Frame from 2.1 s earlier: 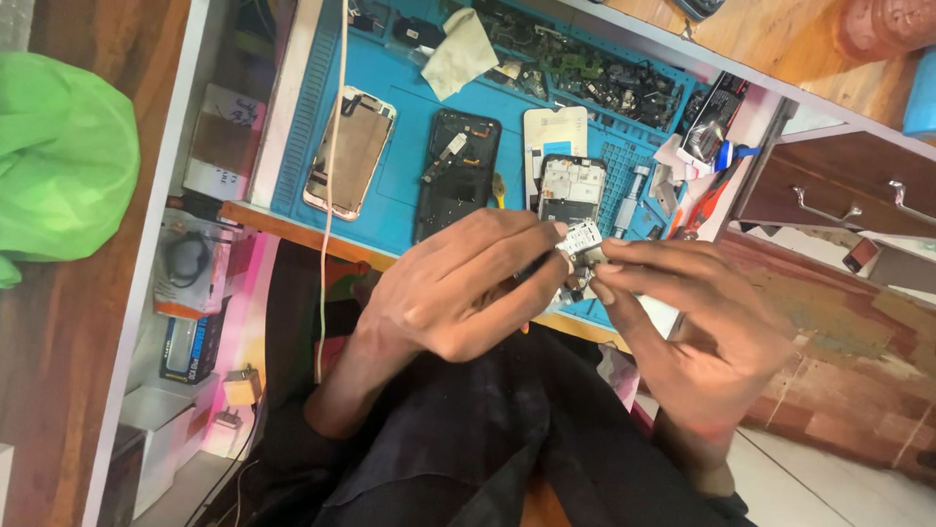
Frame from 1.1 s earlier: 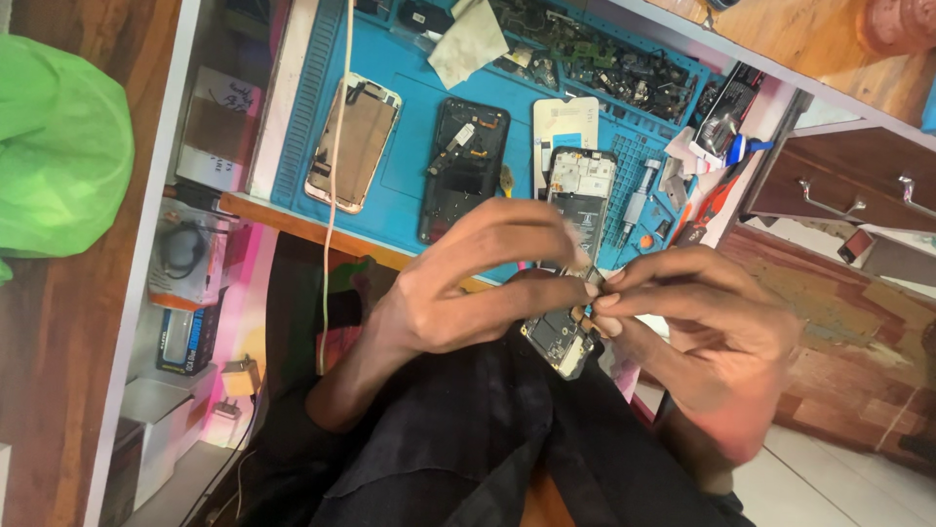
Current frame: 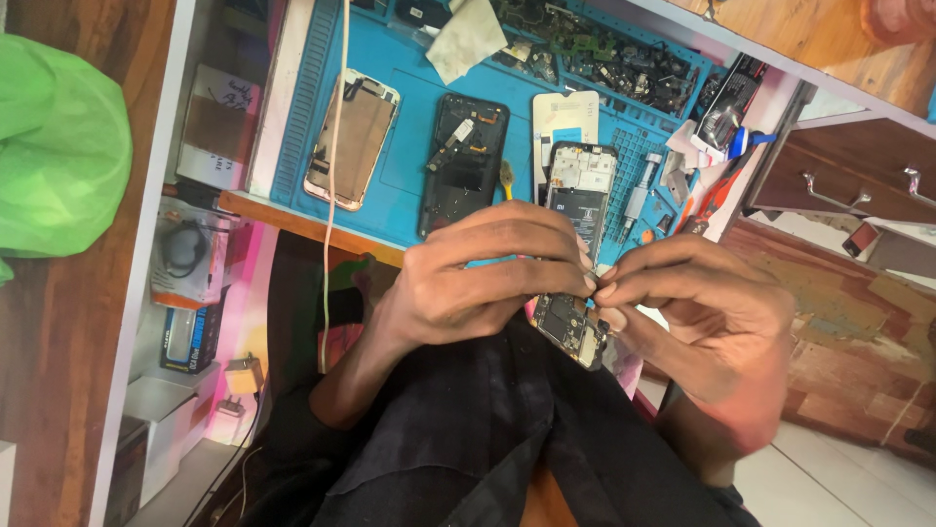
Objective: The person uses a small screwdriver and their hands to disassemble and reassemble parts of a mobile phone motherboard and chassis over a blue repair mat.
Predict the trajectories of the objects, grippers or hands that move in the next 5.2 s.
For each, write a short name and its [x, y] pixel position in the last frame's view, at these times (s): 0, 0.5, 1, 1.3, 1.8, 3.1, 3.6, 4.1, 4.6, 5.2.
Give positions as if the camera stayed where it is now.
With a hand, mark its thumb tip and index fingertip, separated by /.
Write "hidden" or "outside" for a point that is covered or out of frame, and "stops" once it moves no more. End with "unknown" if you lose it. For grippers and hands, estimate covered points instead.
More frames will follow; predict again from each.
phone motherboard: [572, 322] [573, 309] [549, 286] [380, 145] [395, 142] [473, 152] [500, 162] [494, 166] [504, 157] [509, 158]
left hand: [551, 278]/[581, 272] [542, 272]/[580, 262] [506, 268]/[545, 242] [409, 177]/[396, 149] [419, 170]/[385, 135] [480, 189]/[454, 121] [486, 190]/[486, 149] [485, 188]/[481, 165] [486, 193]/[484, 169] [493, 195]/[490, 170]
right hand: [612, 311]/[613, 281] [608, 304]/[609, 274] [604, 278]/[596, 252] [513, 204]/[510, 179] [435, 225]/[434, 203] [500, 189]/[525, 140] [506, 188]/[549, 121] [525, 185]/[556, 129] [520, 186]/[529, 142] [520, 190]/[535, 132]

